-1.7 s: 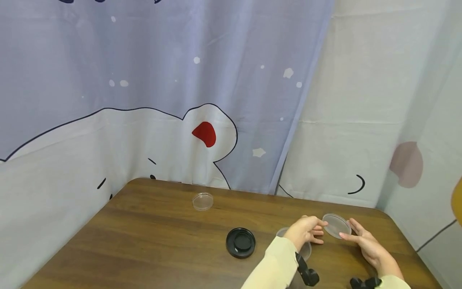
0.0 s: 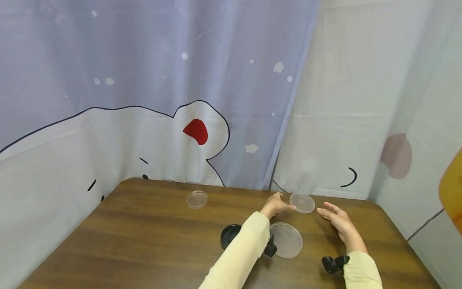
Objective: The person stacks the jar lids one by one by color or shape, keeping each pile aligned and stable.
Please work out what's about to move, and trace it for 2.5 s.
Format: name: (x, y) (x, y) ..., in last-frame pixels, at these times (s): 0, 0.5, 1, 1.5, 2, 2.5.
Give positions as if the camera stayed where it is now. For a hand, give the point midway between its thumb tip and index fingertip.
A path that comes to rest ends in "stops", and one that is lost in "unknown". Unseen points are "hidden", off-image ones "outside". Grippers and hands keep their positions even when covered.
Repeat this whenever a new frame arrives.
medium frosted plastic lid: (302, 203) (302, 203) (298, 202) (302, 190) (308, 191) (298, 207)
left hand: (285, 200) (286, 203) (287, 201) (291, 189) (295, 192) (285, 210)
right hand: (317, 205) (305, 204) (302, 203) (308, 194) (315, 198) (306, 208)

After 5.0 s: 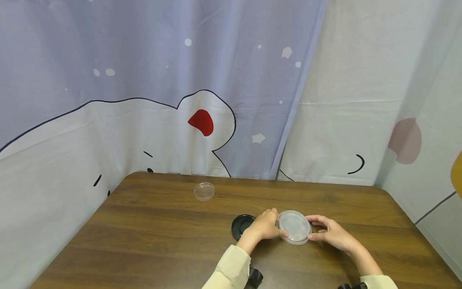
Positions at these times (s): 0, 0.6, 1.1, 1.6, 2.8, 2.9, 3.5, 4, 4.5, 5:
left hand: (279, 228) (280, 226) (280, 224) (269, 202) (185, 182) (187, 182) (187, 188) (191, 189) stops
right hand: (302, 225) (302, 225) (302, 224) (307, 217) (220, 184) (213, 186) (210, 191) (212, 189) (206, 192) (207, 192)

